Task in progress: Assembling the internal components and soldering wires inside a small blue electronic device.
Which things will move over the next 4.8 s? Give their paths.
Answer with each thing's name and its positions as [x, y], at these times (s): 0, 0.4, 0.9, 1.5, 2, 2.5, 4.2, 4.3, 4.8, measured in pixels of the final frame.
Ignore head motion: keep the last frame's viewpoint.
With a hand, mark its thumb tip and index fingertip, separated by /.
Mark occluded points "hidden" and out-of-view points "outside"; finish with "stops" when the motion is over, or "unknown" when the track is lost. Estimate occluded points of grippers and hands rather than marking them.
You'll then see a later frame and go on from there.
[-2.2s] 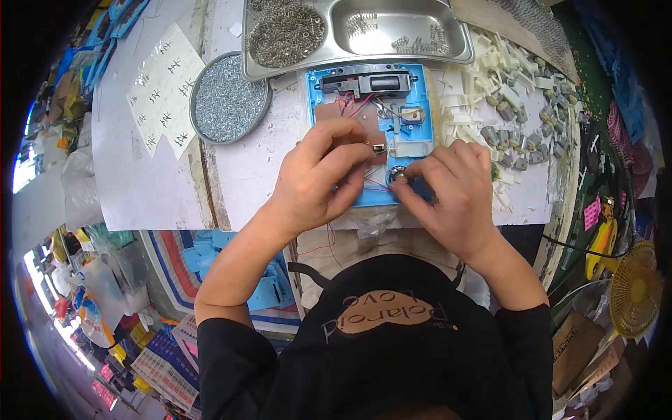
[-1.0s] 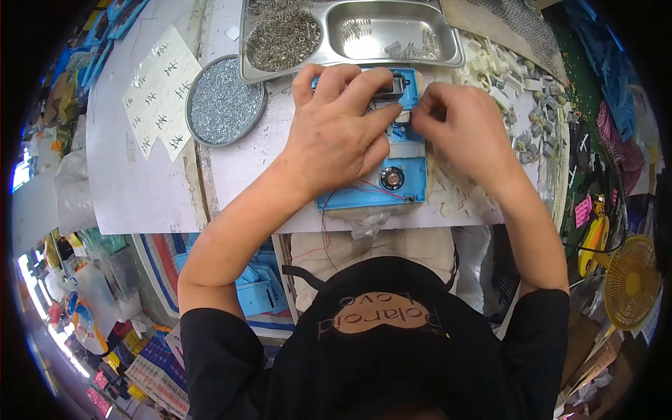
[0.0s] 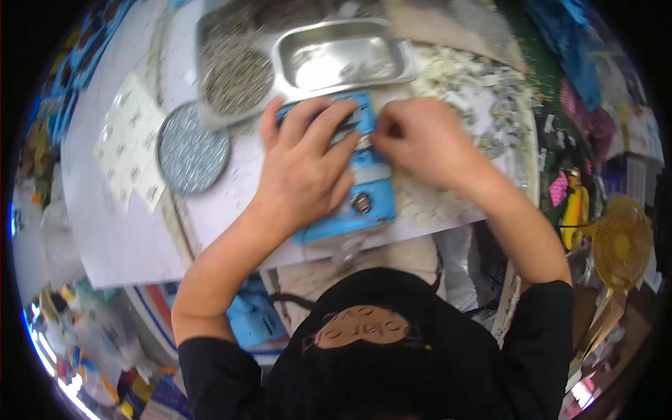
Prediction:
blue device housing with circuit board: [349, 170] [349, 170] [349, 170] [349, 170] [349, 170] [332, 166] stops
blue plastic back cover: hidden hidden hidden [527, 79] [343, 157] [331, 164] stops
left hand: [338, 167]/[354, 139] [342, 159]/[350, 139] [344, 134]/[348, 115] [375, 193]/[367, 127] [319, 195]/[271, 131] [311, 204]/[271, 153] [194, 159]/[190, 163] [194, 161]/[191, 165] [264, 147]/[258, 147]
right hand: [377, 140]/[386, 134] [501, 37]/[503, 42] [576, 39]/[580, 37] [576, 158]/[582, 129] [401, 201]/[408, 150] [384, 192]/[375, 150] [207, 134]/[209, 124] [205, 132]/[208, 122] [306, 64]/[314, 55]

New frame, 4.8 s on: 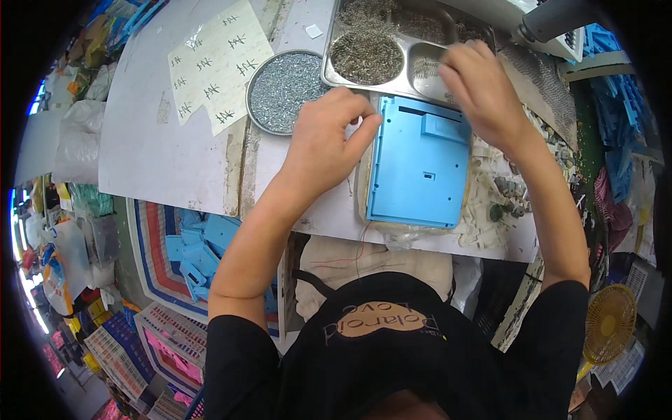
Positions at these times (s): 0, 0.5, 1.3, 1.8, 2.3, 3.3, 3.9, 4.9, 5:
gray electric screwdriver: [556, 18] [556, 18] hidden hidden hidden hidden [601, 267] [591, 253] [594, 247]
left hand: [375, 122]/[367, 120] [388, 121]/[377, 118] [277, 85]/[269, 94] [387, 161]/[392, 155] [437, 203]/[447, 195] [270, 94]/[266, 92] [429, 222]/[432, 211] [425, 227]/[426, 220] [430, 224]/[426, 212]
right hand: [436, 75]/[442, 72] [461, 112]/[464, 106] [303, 61]/[306, 64] [458, 167]/[461, 161] [460, 172]/[461, 162] [566, 4]/outside [601, 337]/[606, 268] [579, 290]/[558, 227] [588, 285]/[566, 224]

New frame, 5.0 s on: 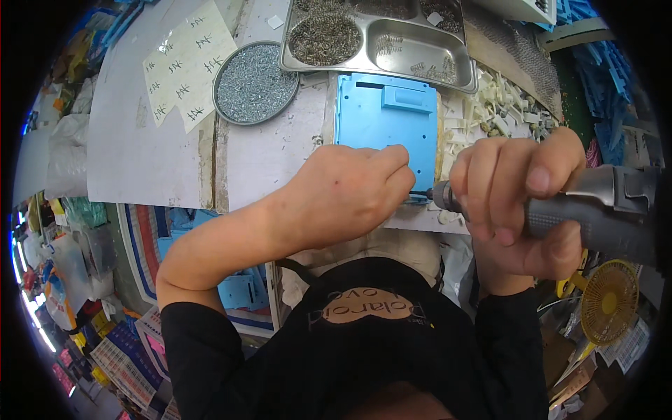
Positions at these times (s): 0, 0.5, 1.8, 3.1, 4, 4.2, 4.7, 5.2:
gray electric screwdriver: [583, 208] [577, 209] [562, 140] [569, 173] [529, 45] [525, 32] [571, 64] [578, 67]
left hand: [398, 199]/[391, 187] [398, 184]/[389, 176] [379, 190]/[375, 187] [397, 195]/[399, 183] [386, 161]/[380, 153] [388, 162]/[382, 154] [407, 119]/[401, 104] [387, 129]/[390, 118]
right hand: [575, 249]/[537, 174] [545, 230]/[505, 167] [495, 142]/[491, 133] [552, 231]/[515, 170] [447, 34]/[455, 46] [459, 30]/[454, 33] [589, 84]/[534, 36] [568, 69]/[530, 39]

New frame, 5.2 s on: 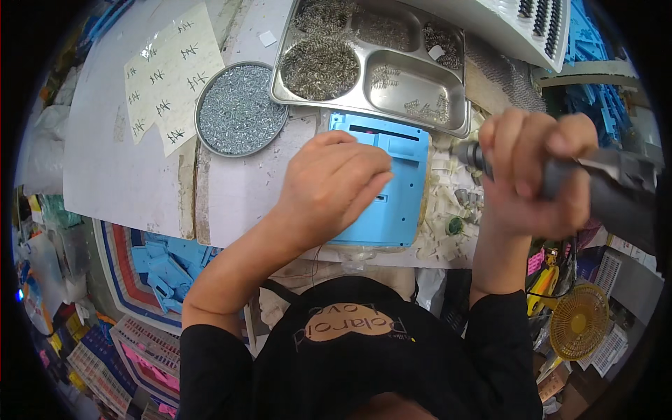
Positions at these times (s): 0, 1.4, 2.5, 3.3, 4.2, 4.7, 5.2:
gray electric screwdriver: [588, 184] [554, 137] [514, 102] [494, 201] [512, 267] [438, 298] [569, 255]
left hand: [378, 177]/[384, 168] [324, 177]/[320, 171] [347, 195]/[343, 190] [248, 118]/[240, 111] [327, 227]/[328, 221] [324, 229]/[351, 213] [337, 222]/[372, 207]
right hand: [578, 181]/[552, 143] [482, 116]/[437, 78] [350, 133]/[349, 98] [337, 258]/[339, 209] [391, 362]/[365, 278] [311, 304]/[330, 276] [546, 259]/[537, 223]

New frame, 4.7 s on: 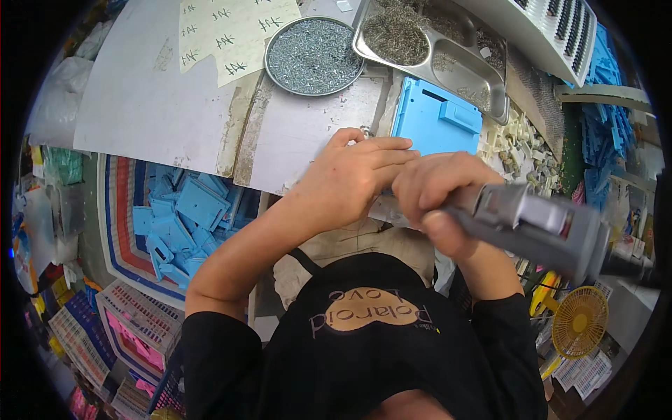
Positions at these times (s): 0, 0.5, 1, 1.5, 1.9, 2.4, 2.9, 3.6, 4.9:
blue device housing with circuit board: [434, 142] [434, 142] [434, 142] [436, 150] [138, 244] hidden hidden hidden hidden
blue plastic back cover: [435, 140] [435, 140] [435, 140] [437, 147] [137, 243] hidden hidden hidden hidden
gray electric screwdriver: [520, 224] [595, 219] [573, 157] [606, 215] [609, 189] [610, 180] [620, 184] [543, 8] [543, 8]
blue device housing with circuit board: hidden hidden hidden hidden hidden hidden outside [475, 166] [440, 146]
left hand: [380, 182]/[410, 169] [399, 174]/[434, 163] [412, 172]/[447, 156] [449, 124]/[454, 96] [138, 257]/[143, 267] outside outside [404, 249]/[426, 245] [404, 231]/[421, 221]
right hand: [413, 220]/[427, 197] [585, 207]/[579, 175] [544, 130]/[537, 129] [603, 209]/[592, 177] [604, 181]/[596, 161] [597, 166]/[588, 153] [608, 175]/[601, 165] [487, 166]/[447, 130] [428, 228]/[433, 191]

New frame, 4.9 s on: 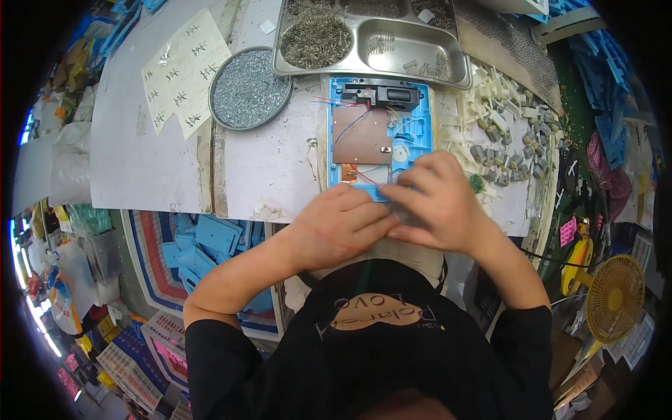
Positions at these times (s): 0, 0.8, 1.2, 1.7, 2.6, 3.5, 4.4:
white plastic latch piece: hidden hidden hidden hidden hidden [523, 154] [435, 209]
left hand: [373, 234]/[387, 222] [338, 208]/[340, 193] [340, 211]/[339, 202] [337, 211]/[334, 201] [333, 212]/[336, 196] [385, 41]/[380, 38] [396, 198]/[408, 200]
right hand: [397, 227]/[389, 189] [364, 204]/[364, 184] outside unknown

